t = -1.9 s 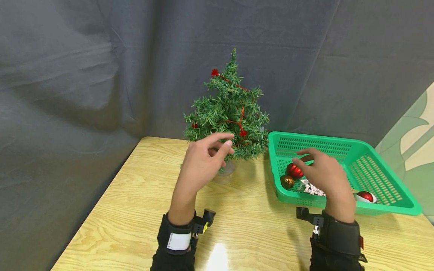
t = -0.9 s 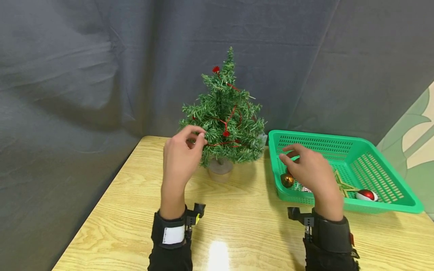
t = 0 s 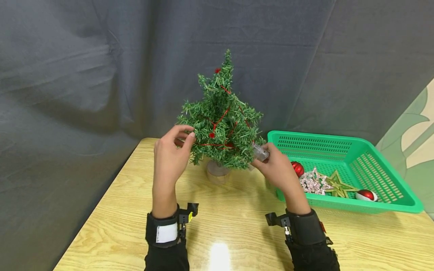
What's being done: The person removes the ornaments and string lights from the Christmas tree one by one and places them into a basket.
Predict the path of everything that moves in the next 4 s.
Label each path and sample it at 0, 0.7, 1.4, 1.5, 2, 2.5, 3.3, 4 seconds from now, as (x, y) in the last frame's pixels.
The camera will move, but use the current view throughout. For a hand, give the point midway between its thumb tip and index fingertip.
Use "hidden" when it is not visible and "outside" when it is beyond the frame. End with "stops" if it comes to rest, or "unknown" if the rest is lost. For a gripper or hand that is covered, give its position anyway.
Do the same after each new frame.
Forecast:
red string lights with clear battery box: (234, 135) (266, 124) (286, 114) (286, 115) hidden (257, 144) (231, 152) (224, 141)
left hand: (199, 132) (202, 134) (204, 130) (203, 128) (269, 154) (264, 158) (262, 158) (249, 143)
right hand: (262, 155) (287, 142) (305, 134) (303, 135) (266, 159) (266, 145) (253, 115) (230, 87)

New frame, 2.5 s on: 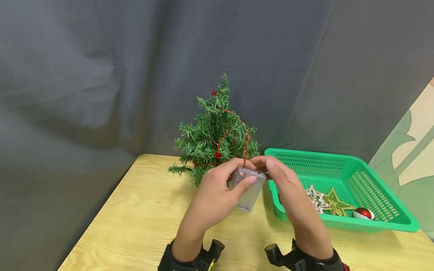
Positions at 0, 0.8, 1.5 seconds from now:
red string lights with clear battery box: (245, 162) (223, 169) (219, 158)
left hand: (260, 174) (258, 173) (246, 158)
right hand: (262, 161) (248, 132) (227, 105)

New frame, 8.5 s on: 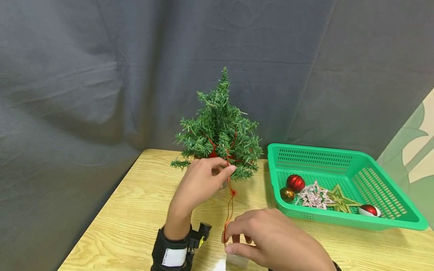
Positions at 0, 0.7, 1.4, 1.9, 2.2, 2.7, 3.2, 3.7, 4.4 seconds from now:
red string lights with clear battery box: (233, 193) (243, 186) (241, 185) (223, 183) (218, 178) (206, 174) (200, 171) (196, 176) (196, 190)
left hand: (239, 171) (240, 172) (242, 167) (228, 163) (217, 158) (197, 146) (178, 139) (169, 137) (176, 137)
right hand: (232, 249) (230, 235) (229, 233) (231, 228) (231, 226) (231, 226) (229, 226) (228, 227) (230, 230)

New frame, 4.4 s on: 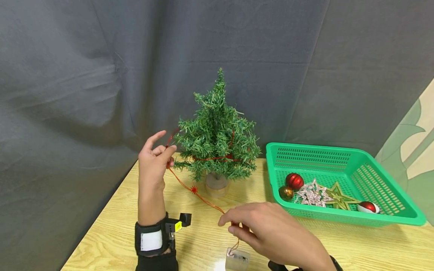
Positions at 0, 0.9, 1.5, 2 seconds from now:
red string lights with clear battery box: (195, 190) (197, 188) (210, 168) hidden
left hand: (175, 138) (174, 137) (189, 105) unknown

